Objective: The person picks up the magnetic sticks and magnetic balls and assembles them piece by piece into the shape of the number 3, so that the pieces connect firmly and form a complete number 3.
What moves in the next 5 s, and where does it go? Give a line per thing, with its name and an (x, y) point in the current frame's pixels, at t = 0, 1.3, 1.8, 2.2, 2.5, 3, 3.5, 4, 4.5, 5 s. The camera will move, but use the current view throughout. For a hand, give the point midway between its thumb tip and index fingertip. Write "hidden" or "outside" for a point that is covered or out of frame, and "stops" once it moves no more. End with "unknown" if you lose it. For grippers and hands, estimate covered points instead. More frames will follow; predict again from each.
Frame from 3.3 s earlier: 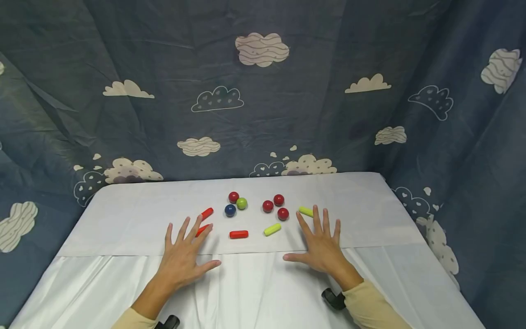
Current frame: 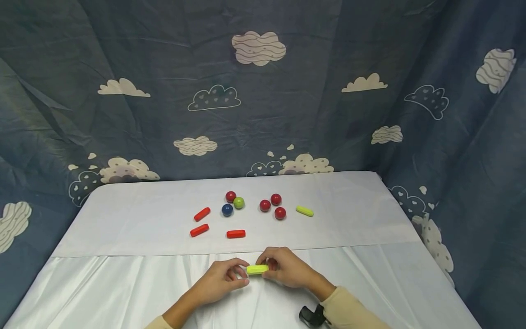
yellow-green magnetic stick: (257, 270) (250, 290) stops
left hand: (257, 272) (256, 289) stops
right hand: (267, 269) (262, 290) (262, 289) (266, 280) (276, 252) (289, 218) (286, 211) stops

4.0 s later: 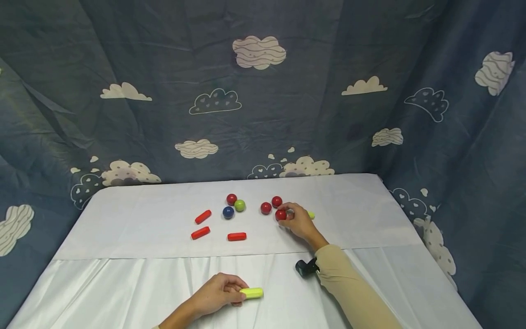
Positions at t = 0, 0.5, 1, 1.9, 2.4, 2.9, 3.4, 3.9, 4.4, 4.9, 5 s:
red magnetic ball: (281, 216) (281, 217) (282, 218) (281, 241) (276, 264) (275, 282) (272, 288) stops
right hand: (286, 215) (286, 215) (286, 216) (285, 239) (281, 263) (281, 282) (278, 287) stops

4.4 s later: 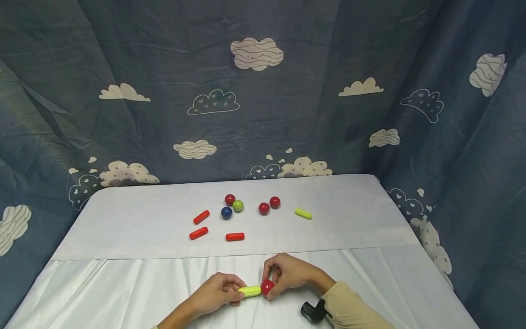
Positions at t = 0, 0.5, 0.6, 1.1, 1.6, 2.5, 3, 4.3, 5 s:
blue magnetic ball: (226, 213) (226, 213) (226, 213) (226, 213) (226, 213) (226, 213) (223, 214) (217, 250) (224, 290)
left hand: (255, 290) (256, 289) (255, 290) (245, 279) (228, 216) (238, 214) (236, 215) (233, 252) (237, 289)

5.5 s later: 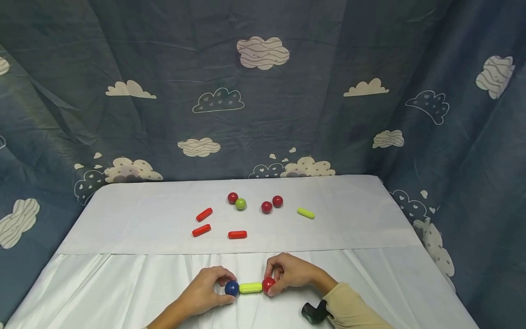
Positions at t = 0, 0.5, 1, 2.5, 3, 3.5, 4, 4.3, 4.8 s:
yellow-green magnetic stick: (306, 213) (306, 213) (306, 213) (306, 213) (306, 213) (305, 212) (306, 215) (301, 226) (284, 243)
left hand: (245, 289) (245, 288) (247, 288) (260, 285) stops
right hand: (275, 284) (275, 284) (275, 284) (284, 261) (308, 210) (308, 210) (308, 210) (305, 219) (288, 237)

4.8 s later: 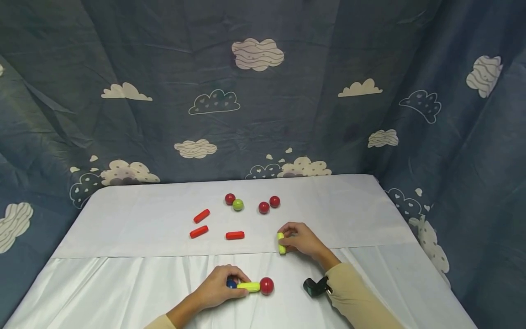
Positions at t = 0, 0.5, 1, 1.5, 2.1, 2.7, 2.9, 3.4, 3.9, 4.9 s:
yellow-green magnetic stick: (281, 243) (269, 254) (265, 261) (266, 264) stops
right hand: (286, 236) (272, 249) (269, 255) (270, 258) (270, 259) (278, 237) (281, 223) (284, 202) stops

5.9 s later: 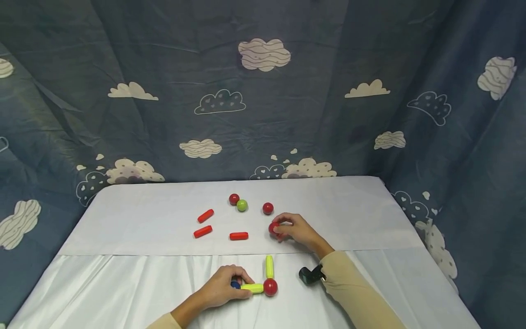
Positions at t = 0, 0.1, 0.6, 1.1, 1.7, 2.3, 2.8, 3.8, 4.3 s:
red magnetic ball: (275, 228) (273, 232) (269, 242) (269, 247) stops
right hand: (279, 225) (278, 228) (273, 237) (274, 242) (274, 246) (273, 248) (273, 248) (273, 248) (268, 241)

